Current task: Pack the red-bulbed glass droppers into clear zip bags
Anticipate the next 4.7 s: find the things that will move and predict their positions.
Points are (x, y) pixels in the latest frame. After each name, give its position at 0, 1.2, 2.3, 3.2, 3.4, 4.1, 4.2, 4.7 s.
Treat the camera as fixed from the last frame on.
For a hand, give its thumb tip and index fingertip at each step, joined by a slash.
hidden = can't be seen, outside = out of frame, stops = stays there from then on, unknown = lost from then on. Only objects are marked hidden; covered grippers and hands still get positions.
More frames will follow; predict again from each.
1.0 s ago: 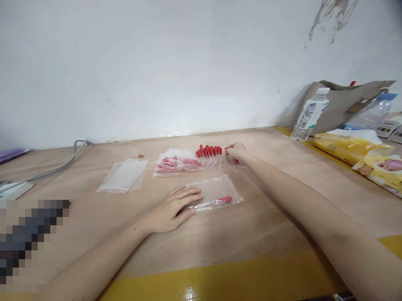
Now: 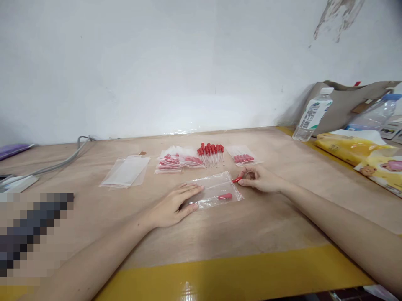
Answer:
red-bulbed glass dropper: (231, 182) (217, 195) stops
red-bulbed glass dropper: hidden (223, 154) (222, 151) (235, 173) (228, 180) (216, 190) stops
right hand: (238, 183)/(242, 180) (235, 169)/(233, 170) (221, 147)/(221, 143) (243, 162)/(244, 163) (236, 177)/(237, 176) (228, 187)/(226, 187) (228, 188)/(226, 187) (230, 157)/(230, 157)

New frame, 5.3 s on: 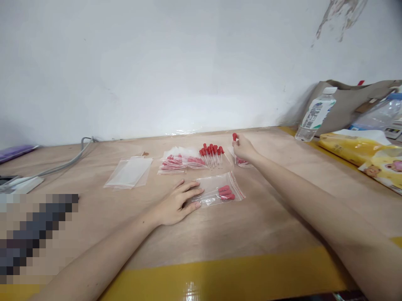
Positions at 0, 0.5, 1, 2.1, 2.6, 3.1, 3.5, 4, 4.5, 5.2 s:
red-bulbed glass dropper: (236, 145) (245, 165) (237, 175) (217, 189) stops
red-bulbed glass dropper: hidden hidden hidden hidden (224, 153) (241, 151) (245, 166) (237, 173) (230, 180) (220, 185)
right hand: (231, 145)/(233, 139) (243, 163)/(250, 155) (242, 173)/(244, 167) (237, 172)/(234, 171) (220, 155)/(223, 156) (236, 153)/(240, 145) (242, 164)/(248, 153) (245, 170)/(242, 167) (237, 181)/(232, 181) (230, 181)/(231, 180)

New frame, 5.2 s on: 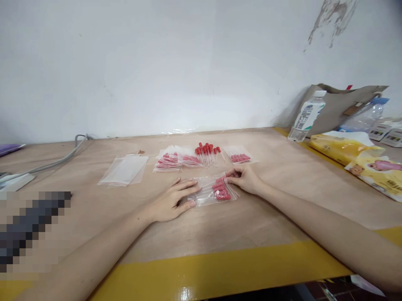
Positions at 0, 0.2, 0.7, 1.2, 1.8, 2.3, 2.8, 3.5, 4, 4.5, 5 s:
clear zip bag: (212, 189) (211, 189) (212, 188) hidden hidden (237, 154) stops
clear zip bag: (124, 170) (124, 170) (124, 170) (124, 170) (124, 166) (172, 155) (204, 215) (207, 187) stops
red-bulbed glass dropper: (221, 155) (221, 155) (221, 155) (221, 155) (221, 154) (229, 139) (240, 162) (229, 169) (223, 187) (214, 193) (212, 197)
left hand: (194, 203)/(203, 187) (195, 203)/(202, 188) (195, 201)/(201, 182) (160, 166)/(152, 154) (135, 170)/(134, 174) (162, 167)/(167, 156) (192, 195)/(205, 190) (202, 204)/(206, 188) (201, 206)/(210, 187) (203, 205)/(205, 189) (201, 205)/(206, 191)

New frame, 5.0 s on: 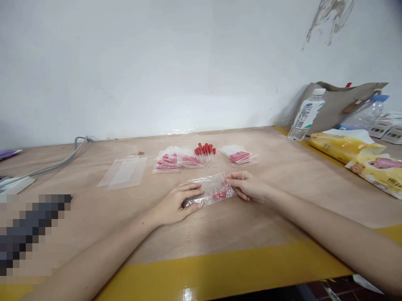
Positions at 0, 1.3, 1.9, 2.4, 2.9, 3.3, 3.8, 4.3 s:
red-bulbed glass dropper: (215, 156) (221, 152) (227, 177) (216, 189) (212, 190) stops
red-bulbed glass dropper: hidden hidden hidden hidden hidden hidden (213, 155) (239, 162)
right hand: (223, 180)/(224, 185) (219, 153)/(221, 141) (232, 169)/(235, 165) (228, 189)/(225, 188) (224, 189)/(223, 189) (225, 168)/(225, 170) (209, 156)/(214, 148) (233, 162)/(240, 146)

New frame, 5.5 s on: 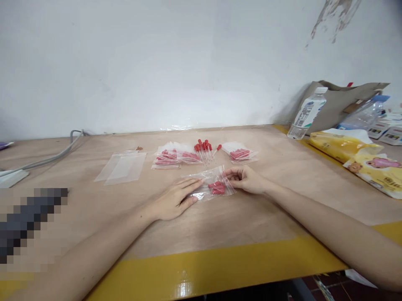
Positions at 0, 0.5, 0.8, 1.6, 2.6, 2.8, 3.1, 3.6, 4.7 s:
red-bulbed glass dropper: (216, 152) (216, 152) (217, 151) (242, 158) (226, 172) (223, 176) (212, 181) (206, 180) (206, 180)
red-bulbed glass dropper: hidden hidden hidden hidden hidden hidden hidden (212, 151) (244, 156)
right hand: (224, 185)/(219, 179) (226, 165)/(226, 166) (209, 151)/(220, 140) (239, 155)/(247, 146) (230, 172)/(234, 168) (229, 180)/(229, 176) (222, 178)/(221, 180) (226, 165)/(226, 166) (240, 155)/(251, 140)

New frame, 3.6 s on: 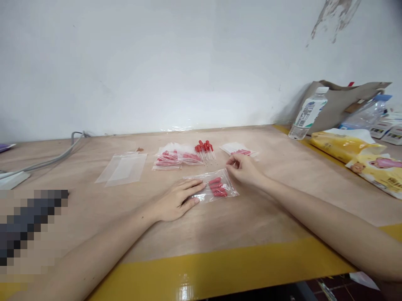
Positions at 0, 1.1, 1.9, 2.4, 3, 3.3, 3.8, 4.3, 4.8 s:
clear zip bag: (212, 185) (211, 186) (211, 185) (210, 185) (208, 185) (210, 185) (234, 141) (230, 152) (241, 151)
red-bulbed glass dropper: (214, 195) (214, 195) (214, 195) (214, 195) (212, 194) (212, 194) (229, 153) hidden hidden
red-bulbed glass dropper: (212, 191) (212, 191) (212, 191) (212, 191) (211, 191) (211, 191) (230, 149) hidden hidden
red-bulbed glass dropper: (210, 188) (210, 188) (210, 188) (210, 188) (209, 186) (209, 187) (230, 144) hidden hidden
red-bulbed glass dropper: (208, 182) (208, 182) (208, 182) (208, 182) (206, 180) (206, 180) (233, 135) hidden hidden
red-bulbed glass dropper: (213, 152) (245, 157) (236, 165) (224, 174) (210, 182) (208, 183) (232, 140) hidden hidden
left hand: (198, 199)/(208, 186) (198, 199)/(207, 184) (197, 199)/(207, 184) (197, 199)/(206, 183) (197, 198)/(205, 183) (197, 199)/(207, 183) (195, 192)/(198, 180) (193, 190)/(196, 181) (145, 166)/(131, 161)
right hand: (227, 166)/(226, 167) (241, 156)/(251, 140) (235, 162)/(242, 159) (228, 175)/(233, 171) (224, 176)/(218, 174) (222, 174)/(227, 177) (244, 136)/(247, 140) (237, 148)/(246, 142) (214, 153)/(215, 155)

